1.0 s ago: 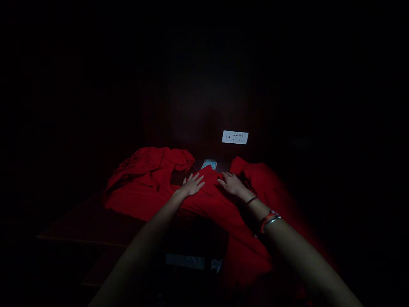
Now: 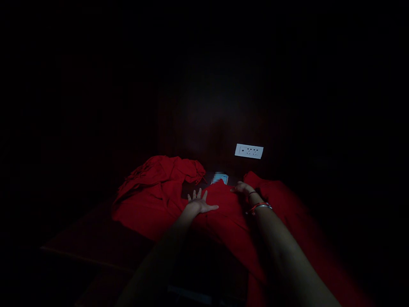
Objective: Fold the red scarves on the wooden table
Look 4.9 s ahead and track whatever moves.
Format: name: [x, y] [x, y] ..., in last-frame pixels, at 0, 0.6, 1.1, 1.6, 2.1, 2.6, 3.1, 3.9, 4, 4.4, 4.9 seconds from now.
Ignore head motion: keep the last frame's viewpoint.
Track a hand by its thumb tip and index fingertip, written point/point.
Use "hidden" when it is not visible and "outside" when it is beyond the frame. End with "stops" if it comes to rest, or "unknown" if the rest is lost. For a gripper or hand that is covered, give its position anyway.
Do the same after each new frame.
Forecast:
red fringed scarf: [217, 211] [219, 208] [219, 206] [217, 211] [222, 216] [223, 220] [226, 220] [225, 223] [225, 222] [224, 219] [223, 219]

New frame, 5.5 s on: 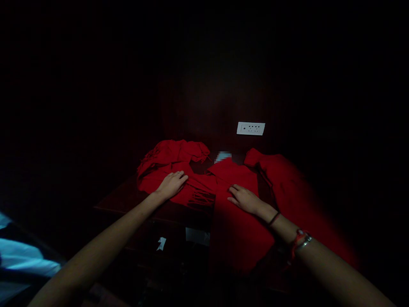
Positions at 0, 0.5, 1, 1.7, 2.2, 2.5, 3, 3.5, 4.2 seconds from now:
left hand: [184, 183]/[189, 180] [186, 185]/[183, 192] [213, 195]/[214, 179] [212, 194]/[207, 179] [221, 192]/[216, 179] [228, 186]/[225, 174] [236, 169]/[236, 167] [242, 177]/[236, 168] [237, 172]/[239, 167]
right hand: [228, 198]/[228, 193] [232, 201]/[228, 187] [243, 192]/[241, 195] [236, 207]/[232, 193] [232, 194]/[232, 183] unknown

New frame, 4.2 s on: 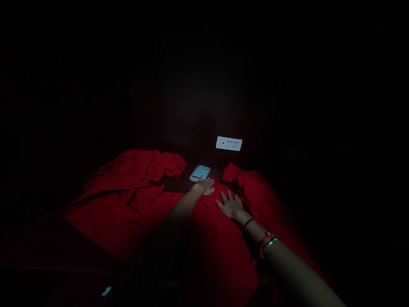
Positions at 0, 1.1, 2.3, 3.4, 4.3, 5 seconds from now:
red fringed scarf: [202, 211] [197, 213] [207, 210] [213, 213] [176, 210] [185, 208]
left hand: [214, 189]/[216, 184] [167, 196]/[167, 183] [175, 215]/[178, 181] [203, 207]/[204, 194] [167, 223]/[172, 196] [164, 218]/[168, 190]
right hand: [215, 200]/[221, 192] [204, 208]/[210, 197] [227, 178]/[227, 176] [229, 216]/[219, 203] [210, 202]/[210, 202] [240, 171]/[241, 170]

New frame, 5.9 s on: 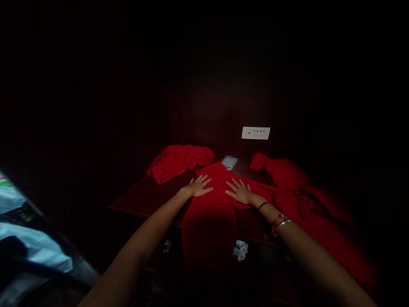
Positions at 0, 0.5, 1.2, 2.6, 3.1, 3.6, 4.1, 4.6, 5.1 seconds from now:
left hand: [215, 189]/[211, 179] [213, 192]/[211, 179] [209, 181]/[209, 173] [216, 195]/[218, 183] [219, 196]/[223, 185] unknown
right hand: [225, 192]/[226, 182] [228, 195]/[229, 182] [251, 172]/[252, 172] [325, 128]/[339, 137] [248, 190]/[248, 182] [298, 189]/[298, 179] [326, 128]/[330, 126] [259, 178]/[256, 174] [244, 182]/[245, 178]

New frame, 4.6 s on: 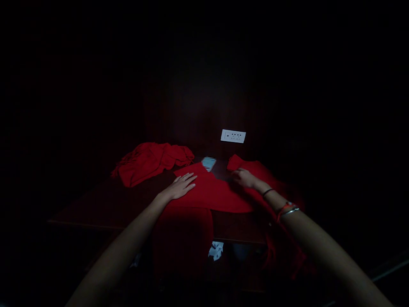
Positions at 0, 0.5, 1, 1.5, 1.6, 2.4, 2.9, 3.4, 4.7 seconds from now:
left hand: [195, 185]/[197, 177] [186, 178]/[187, 173] [190, 183]/[190, 173] [192, 193]/[194, 179] [190, 193]/[192, 179] [191, 191]/[190, 181] [193, 189]/[188, 180] [185, 180]/[178, 181] [194, 169]/[196, 166]
right hand: [236, 178]/[233, 174] [222, 182]/[223, 178] [221, 183]/[220, 177] [221, 211]/[216, 197] [225, 209]/[220, 204] [215, 192]/[219, 188] [209, 200]/[222, 187] [205, 192]/[218, 181] [195, 184]/[198, 175]

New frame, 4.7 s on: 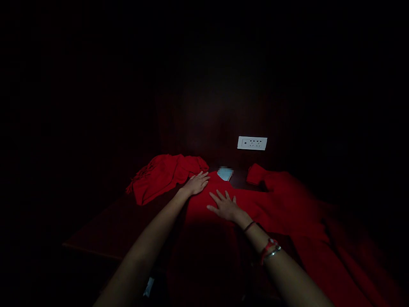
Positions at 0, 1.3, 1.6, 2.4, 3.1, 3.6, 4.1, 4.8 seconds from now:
red fringed scarf: [212, 206] [215, 207] [215, 208] [214, 207] [216, 215] [225, 212] [224, 216] [223, 219]
left hand: [208, 184]/[210, 180] [214, 180]/[216, 174] [212, 182]/[213, 177] [202, 199]/[204, 189] [206, 210]/[207, 197] [207, 200]/[207, 196] [201, 221]/[205, 213] [202, 226]/[210, 214]
right hand: [208, 204]/[213, 191] [215, 201]/[220, 188] [215, 202]/[222, 192] [214, 205]/[219, 192] unknown

